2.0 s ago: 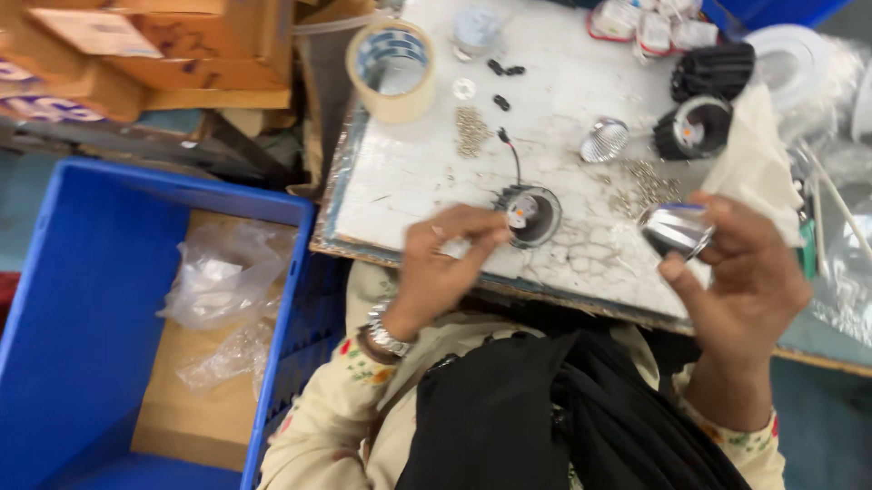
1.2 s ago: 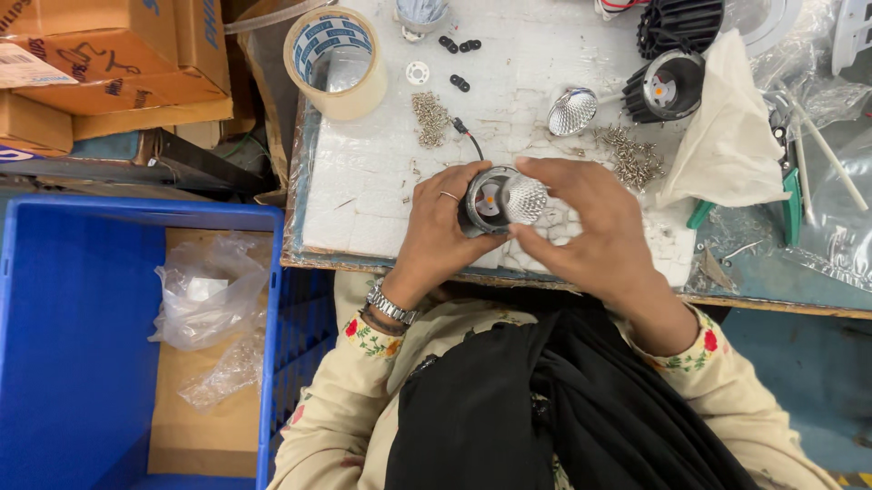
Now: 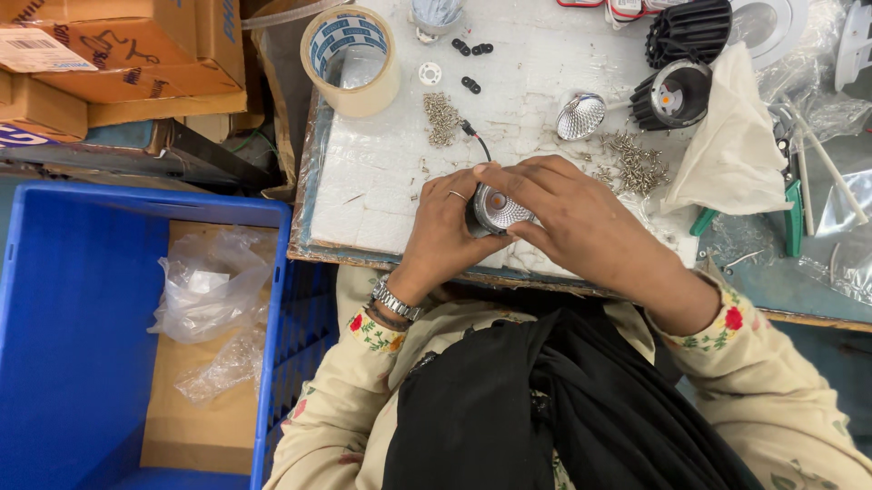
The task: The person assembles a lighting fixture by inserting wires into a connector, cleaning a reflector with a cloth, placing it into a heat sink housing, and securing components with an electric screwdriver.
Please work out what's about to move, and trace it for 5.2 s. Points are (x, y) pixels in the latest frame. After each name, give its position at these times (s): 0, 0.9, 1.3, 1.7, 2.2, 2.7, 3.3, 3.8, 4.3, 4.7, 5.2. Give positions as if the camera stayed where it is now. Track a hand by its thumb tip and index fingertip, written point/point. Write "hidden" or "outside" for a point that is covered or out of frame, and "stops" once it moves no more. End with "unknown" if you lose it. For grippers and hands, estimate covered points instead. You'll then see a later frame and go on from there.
silver reflector cup: (504, 206) (504, 212) (508, 209) (474, 225) (462, 221) (428, 196) (368, 220) (446, 232) (521, 173) (497, 180) hidden
black finned heat sink housing with wire: (496, 207) (497, 215) (502, 210) (475, 214) (466, 213) (438, 191) (380, 209) (456, 223) (533, 167) (534, 167) (586, 175)
white trim ring: (766, 24) (766, 24) (766, 24) (766, 24) (771, 24) (645, 208) (496, 223) (537, 226) (557, 241) stops
left hand: (508, 239)/(491, 167) (515, 240)/(496, 173) (515, 241)/(496, 171) (501, 237)/(461, 186) (493, 235)/(449, 178) (476, 215)/(413, 160) (430, 227)/(336, 184) (488, 255)/(428, 177) (547, 212)/(510, 124) (546, 218)/(503, 129) (584, 235)/(545, 136)
right hand: (513, 232)/(482, 166) (522, 235)/(490, 187) (515, 236)/(500, 185) (766, 52)/(812, 6) (787, 3)/outside (601, 196)/(614, 180) (496, 269)/(486, 170) (539, 262)/(529, 182) (642, 206)/(642, 186) (642, 203)/(644, 182) (582, 242)/(586, 125)

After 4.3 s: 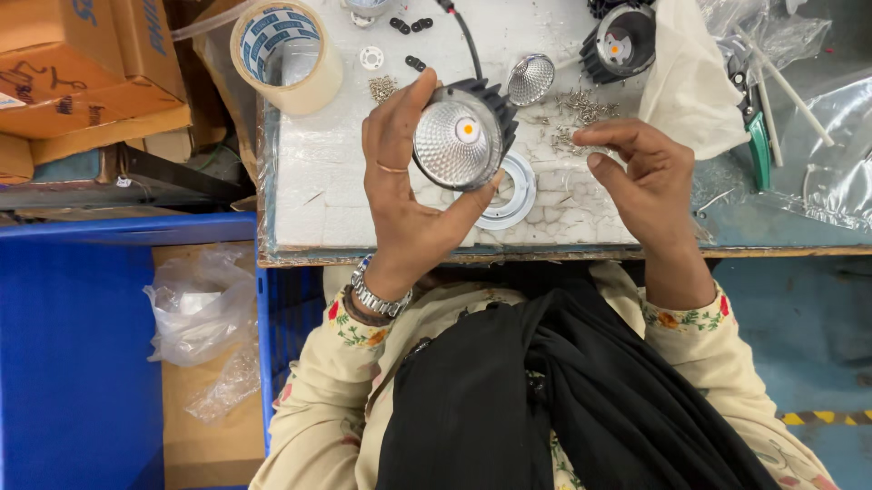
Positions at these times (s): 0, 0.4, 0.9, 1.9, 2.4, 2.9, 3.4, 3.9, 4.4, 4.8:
silver reflector cup: (454, 142) (430, 152) hidden hidden hidden hidden hidden hidden hidden hidden
black finned heat sink housing with wire: (465, 133) (465, 133) (519, 132) (498, 186) (500, 184) (499, 187) (501, 190) (501, 188) (495, 175) (495, 175)
white trim ring: (501, 192) (501, 192) (501, 192) (489, 205) (493, 206) (491, 207) (496, 205) (497, 205) (486, 185) (486, 185)
left hand: (490, 177)/(429, 92) (489, 183)/(423, 98) (528, 194)/(474, 101) (487, 234)/(490, 166) (483, 213)/(499, 176) (488, 234)/(493, 146) (496, 233)/(510, 164) (492, 225)/(505, 166) (392, 151)/(395, 133) (383, 151)/(392, 141)
right hand: (593, 159)/(589, 139) (591, 155)/(589, 134) (524, 200)/(515, 84) (531, 220)/(504, 144) (515, 225)/(520, 158) (517, 224)/(514, 152) (521, 223)/(510, 155) (520, 220)/(508, 156) (674, 97)/(668, 37) outside

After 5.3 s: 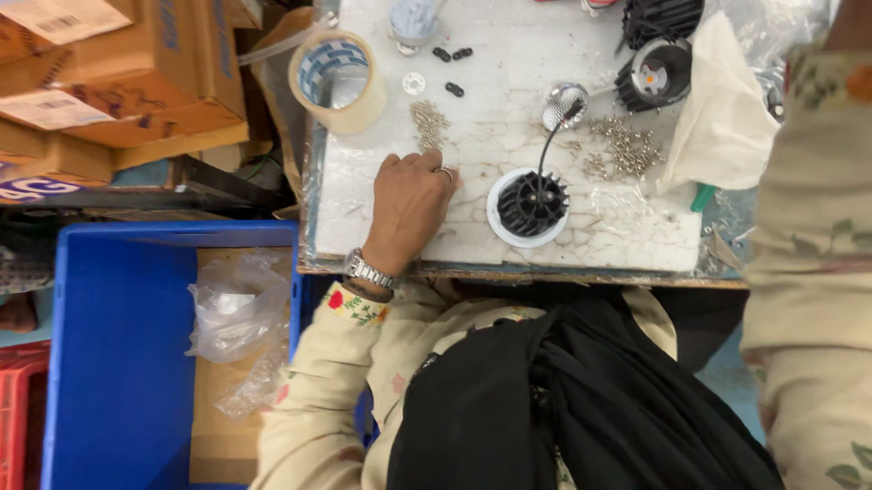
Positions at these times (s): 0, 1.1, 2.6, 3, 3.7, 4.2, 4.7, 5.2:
black finned heat sink housing with wire: (533, 203) (533, 203) (531, 204) (531, 206) (531, 207) (532, 208) (547, 191) (522, 183)
white trim ring: (523, 212) (523, 212) (536, 238) (536, 239) (534, 241) (531, 240) (546, 212) (513, 193)
green electric screwdriver: hidden (721, 224) (715, 161) (723, 174) (733, 187) (743, 152) (801, 45) (810, 98)
left hand: (456, 183)/(443, 192) (536, 270)/(527, 265) (528, 240)/(550, 209) (520, 239)/(549, 210) (519, 244)/(551, 211) (516, 250)/(552, 208) (554, 198)/(542, 180) (478, 175)/(445, 171)
right hand: (800, 28)/outside (858, 241)/(789, 192) (769, 242)/(645, 94) (737, 279)/(627, 110) (707, 279)/(633, 128) (806, 244)/(665, 100) outside/(778, 16) outside/(819, 1)

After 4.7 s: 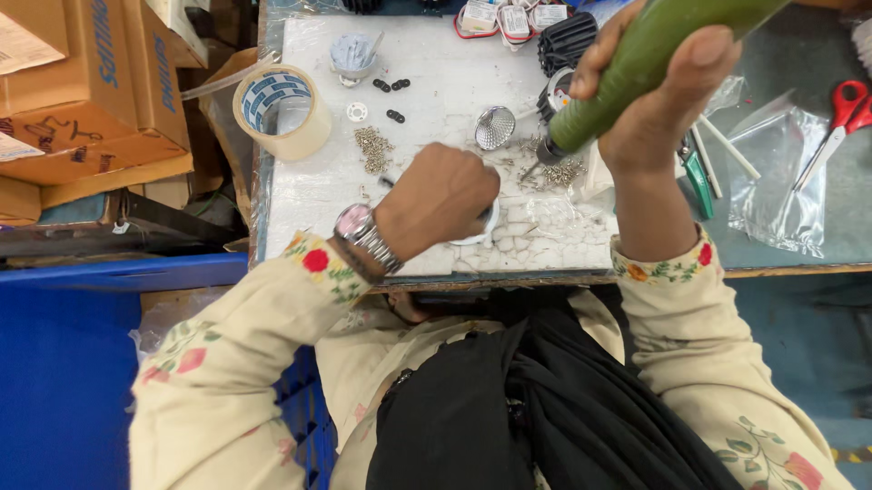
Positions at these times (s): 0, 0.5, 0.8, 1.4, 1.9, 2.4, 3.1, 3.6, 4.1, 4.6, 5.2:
black finned heat sink housing with wire: (477, 204) (453, 199) (453, 199) (453, 199) (453, 199) (453, 199) (453, 199) (476, 207) (486, 201) stops
white trim ring: (480, 225) (447, 210) (447, 210) (447, 210) (447, 210) (447, 210) (447, 210) (474, 233) stops
green electric screwdriver: (640, 65) (658, 106) (606, 146) (587, 143) (625, 165) (628, 199) (645, 201) (670, 196) (662, 193) (636, 174) (651, 158)
left hand: (483, 210)/(471, 195) (411, 194)/(381, 193) (392, 247)/(380, 224) (395, 237)/(391, 238) (459, 277)/(447, 272) (481, 285)/(471, 275) (444, 271)/(437, 225) (454, 232)/(506, 213) (469, 217)/(506, 212) (470, 218)/(501, 206) (475, 219)/(501, 203)
right hand: (710, 63)/(625, 45) (744, 68)/(651, 33) (735, 139)/(623, 80) (706, 156)/(578, 115) (756, 210)/(633, 123) (776, 249)/(659, 125) (752, 175)/(688, 168) (771, 167)/(729, 172) (734, 172)/(704, 175) (786, 230)/(667, 114) (780, 239)/(644, 89)

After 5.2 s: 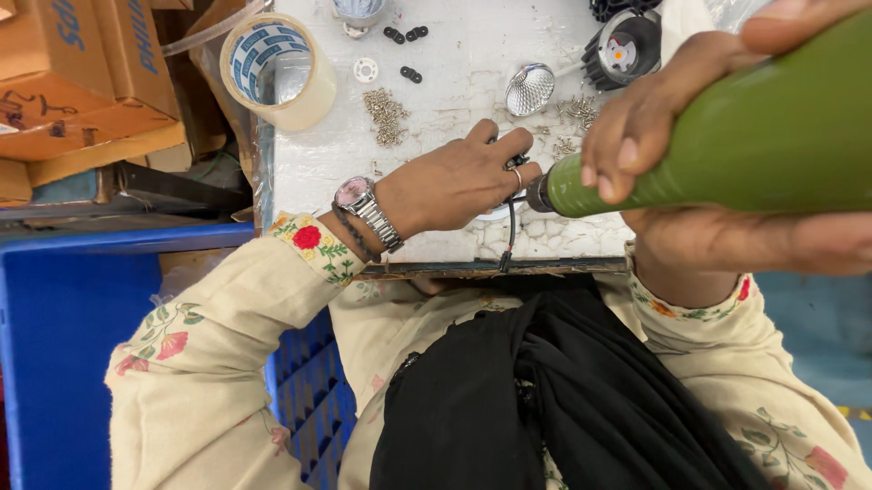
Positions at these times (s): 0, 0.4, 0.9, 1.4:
green electric screwdriver: (729, 139) (734, 118) (753, 116) (766, 145)
left hand: (495, 189)/(526, 171) (499, 191)/(525, 172) (487, 193)/(490, 188) (484, 197)/(490, 193)
right hand: outside/(733, 43) (784, 246)/(668, 46) (718, 241)/(612, 60) (738, 261)/(617, 92)

